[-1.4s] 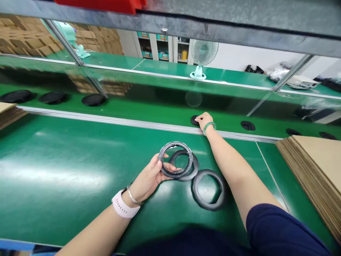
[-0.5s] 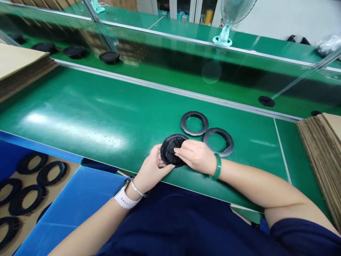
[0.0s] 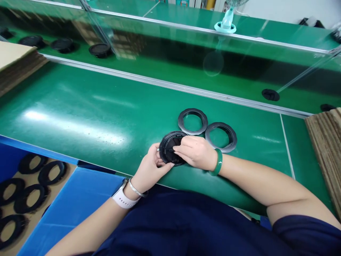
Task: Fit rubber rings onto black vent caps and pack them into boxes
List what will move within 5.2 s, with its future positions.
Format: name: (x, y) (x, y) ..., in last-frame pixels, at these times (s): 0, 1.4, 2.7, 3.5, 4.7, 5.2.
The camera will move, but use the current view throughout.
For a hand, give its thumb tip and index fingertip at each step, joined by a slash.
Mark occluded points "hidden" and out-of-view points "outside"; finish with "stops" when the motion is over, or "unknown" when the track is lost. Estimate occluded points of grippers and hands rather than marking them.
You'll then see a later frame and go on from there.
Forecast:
black rubber ring: (174, 148) (174, 155) (179, 150) (212, 66) (215, 54) (215, 54)
black vent cap: (173, 148) (173, 155) (179, 150) (212, 66) (215, 54) (215, 54)
black rubber ring: (193, 122) (193, 122) (193, 122) (183, 125) (189, 118) (189, 117)
black vent cap: (271, 95) (271, 95) (271, 95) (271, 95) (197, 104) (193, 111)
left hand: (174, 164)/(166, 148) (176, 174)/(167, 144) (164, 145)/(169, 138) (193, 133)/(190, 133) (191, 129)/(189, 119) (191, 128)/(186, 114)
right hand: (176, 152)/(176, 152) (180, 143)/(180, 141) (178, 148)/(181, 133) (212, 82)/(211, 78) (196, 108)/(194, 110) (192, 115)/(192, 119)

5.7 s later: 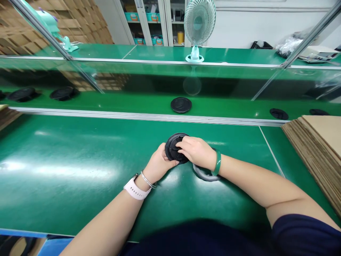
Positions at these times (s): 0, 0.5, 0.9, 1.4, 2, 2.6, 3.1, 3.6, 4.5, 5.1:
black rubber ring: (178, 148) (178, 148) (179, 151) (179, 153) (188, 140) (216, 110) (204, 104) stops
black vent cap: (177, 148) (178, 148) (179, 151) (179, 153) (188, 140) (216, 110) (204, 104) stops
black rubber ring: (207, 169) (207, 169) (207, 169) (207, 169) (207, 169) (198, 161) (183, 153) (185, 151) (175, 144) (176, 144)
black vent cap: (279, 114) (279, 114) (279, 114) (279, 114) (279, 114) (279, 114) (279, 114) (251, 111) (177, 145) (178, 145)
left hand: (181, 162)/(173, 148) (180, 161)/(172, 145) (179, 156)/(172, 143) (176, 151)/(172, 144) (176, 151)/(169, 138) (192, 175)/(190, 173) (181, 157)/(181, 159) (183, 159)/(178, 149) (180, 158)/(171, 145) (180, 157)/(171, 145)
right hand: (179, 151)/(176, 146) (180, 143)/(177, 135) (181, 141)/(183, 140) (180, 146)/(183, 142) (183, 138)/(186, 129) (213, 107)/(211, 106) (228, 108)/(228, 100) (248, 112)/(247, 111) (178, 147)/(176, 145) (177, 146)/(176, 146)

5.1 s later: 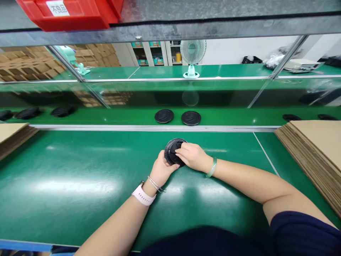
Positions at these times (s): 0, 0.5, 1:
right hand: (177, 153)/(177, 154) (178, 153)/(174, 149) (181, 143)/(178, 137)

